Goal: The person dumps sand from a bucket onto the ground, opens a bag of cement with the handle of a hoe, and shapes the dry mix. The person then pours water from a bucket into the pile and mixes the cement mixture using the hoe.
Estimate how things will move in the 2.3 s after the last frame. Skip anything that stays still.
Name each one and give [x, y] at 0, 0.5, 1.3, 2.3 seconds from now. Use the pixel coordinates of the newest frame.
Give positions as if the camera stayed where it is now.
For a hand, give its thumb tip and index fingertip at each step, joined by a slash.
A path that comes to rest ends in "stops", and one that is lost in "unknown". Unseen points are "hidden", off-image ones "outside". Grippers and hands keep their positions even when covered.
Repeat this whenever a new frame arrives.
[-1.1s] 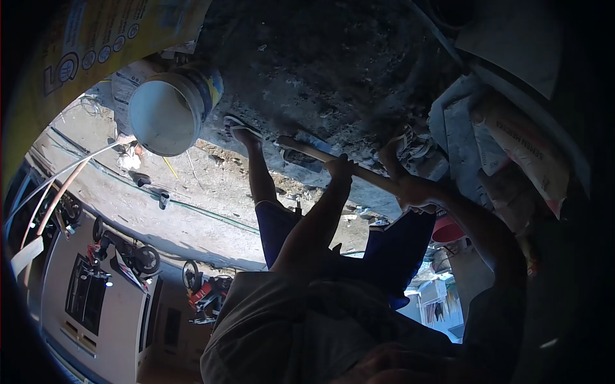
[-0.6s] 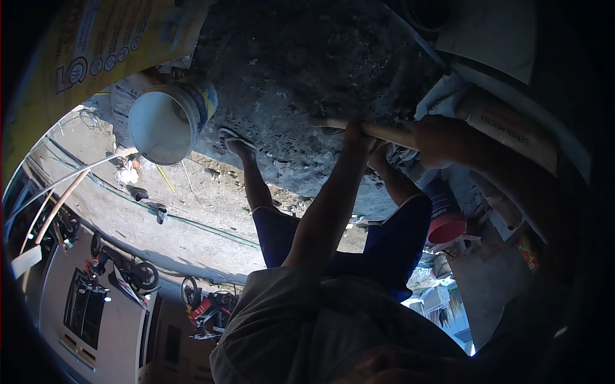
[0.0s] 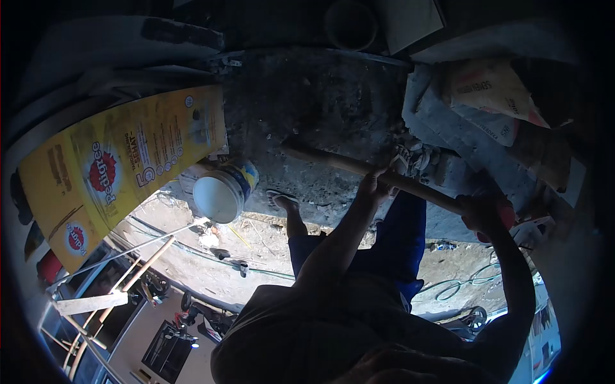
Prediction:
hoe with wooden handle: [365, 171] [325, 166] [281, 241] [376, 231]
left hand: [383, 165]/[383, 163] [361, 167]/[357, 167] [244, 211]/[249, 194] [218, 61]/[217, 59]
right hand: [463, 213]/[463, 206] [429, 207]/[428, 202] [265, 307]/[267, 309] [313, 243]/[311, 246]

